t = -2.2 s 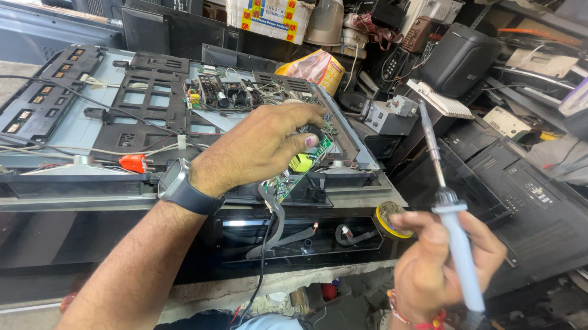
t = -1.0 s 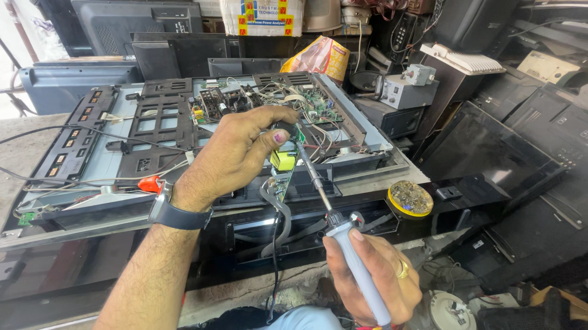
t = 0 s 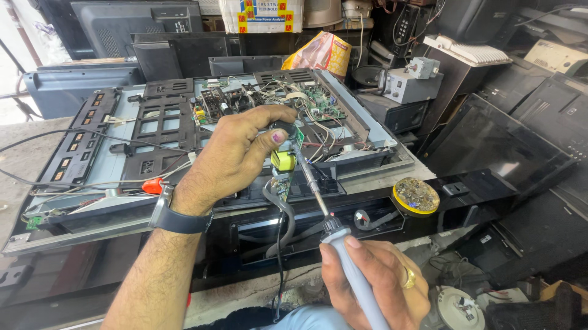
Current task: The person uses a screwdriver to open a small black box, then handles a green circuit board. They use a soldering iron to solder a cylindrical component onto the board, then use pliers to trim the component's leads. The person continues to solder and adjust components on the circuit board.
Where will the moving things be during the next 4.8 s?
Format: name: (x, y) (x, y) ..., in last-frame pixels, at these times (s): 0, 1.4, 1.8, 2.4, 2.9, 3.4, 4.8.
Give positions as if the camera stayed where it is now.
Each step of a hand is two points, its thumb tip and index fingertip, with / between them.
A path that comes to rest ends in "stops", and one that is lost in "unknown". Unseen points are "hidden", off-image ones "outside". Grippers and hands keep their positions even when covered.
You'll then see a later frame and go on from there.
soldering iron with light blue handle: (334, 231) (337, 221) (344, 227) (355, 150) (341, 135) (340, 133) (372, 199)
green circuit board with yellow transformer: (286, 162) (289, 162) (288, 163) (285, 164) (287, 164) (286, 165) (268, 152)
left hand: (284, 133)/(292, 117) (288, 136)/(297, 120) (286, 138)/(294, 119) (283, 145)/(289, 121) (280, 148)/(285, 124) (280, 150)/(284, 130) (279, 159)/(243, 115)
right hand: (324, 246)/(350, 236) (323, 241)/(349, 230) (339, 250)/(366, 239) (324, 186)/(354, 158) (298, 173)/(340, 140) (301, 174)/(338, 138) (395, 220)/(392, 200)

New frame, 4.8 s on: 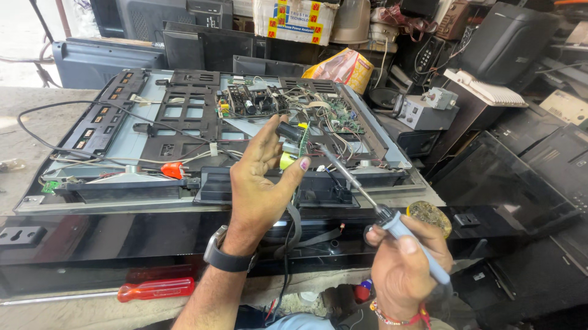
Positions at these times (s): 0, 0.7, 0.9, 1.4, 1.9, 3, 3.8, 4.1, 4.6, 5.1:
soldering iron with light blue handle: (388, 216) (377, 207) (387, 194) (437, 194) (455, 197) (470, 195) (463, 195) (453, 199) (454, 202) (417, 206)
green circuit board with yellow transformer: (294, 154) (294, 156) (297, 157) (328, 162) (345, 163) (361, 163) (350, 158) (350, 153) (352, 151) (319, 148)
left hand: (304, 162)/(276, 115) (305, 164)/(277, 115) (308, 165)/(279, 116) (344, 172)/(319, 125) (359, 184)/(342, 124) (359, 140)/(368, 130) (355, 177)/(344, 120) (343, 170)/(328, 116) (347, 159)/(329, 118) (325, 156)/(303, 113)
right hand: (409, 241)/(407, 220) (399, 226)/(397, 208) (409, 214)/(407, 196) (461, 209)/(449, 196) (482, 208)/(463, 196) (496, 205)/(472, 197) (490, 206)/(468, 200) (478, 209)/(461, 203) (477, 213)/(458, 205) (437, 233)/(437, 208)

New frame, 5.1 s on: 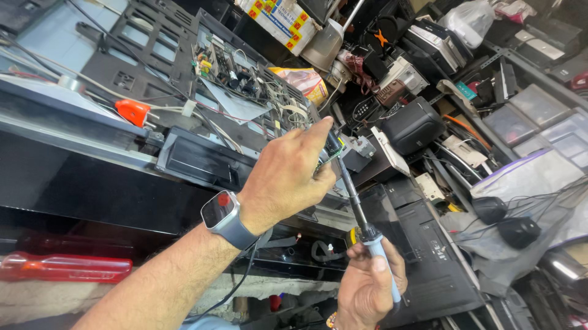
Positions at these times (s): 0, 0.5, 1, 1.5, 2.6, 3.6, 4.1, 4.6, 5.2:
soldering iron with light blue handle: (369, 235) (359, 233) (351, 232) (355, 230) (356, 230) (369, 222) (392, 225) (387, 216) (396, 208)
green circuit board with yellow transformer: (325, 158) (319, 157) (313, 158) (311, 159) (311, 161) (314, 160) (339, 184) (324, 209) (336, 208)
left hand: (327, 167)/(326, 118) (325, 165)/(325, 117) (320, 164)/(322, 118) (318, 164)/(322, 120) (319, 165)/(325, 122) (325, 167)/(320, 118) (336, 206)/(354, 138) (334, 221)/(380, 181) (331, 226)/(369, 159)
right hand: (381, 262)/(385, 241) (370, 259)/(371, 237) (360, 255)/(362, 235) (363, 254)/(366, 235) (362, 257)/(371, 238) (378, 246)/(384, 228) (418, 258)/(403, 233) (369, 239)/(393, 224) (358, 232)/(399, 218)

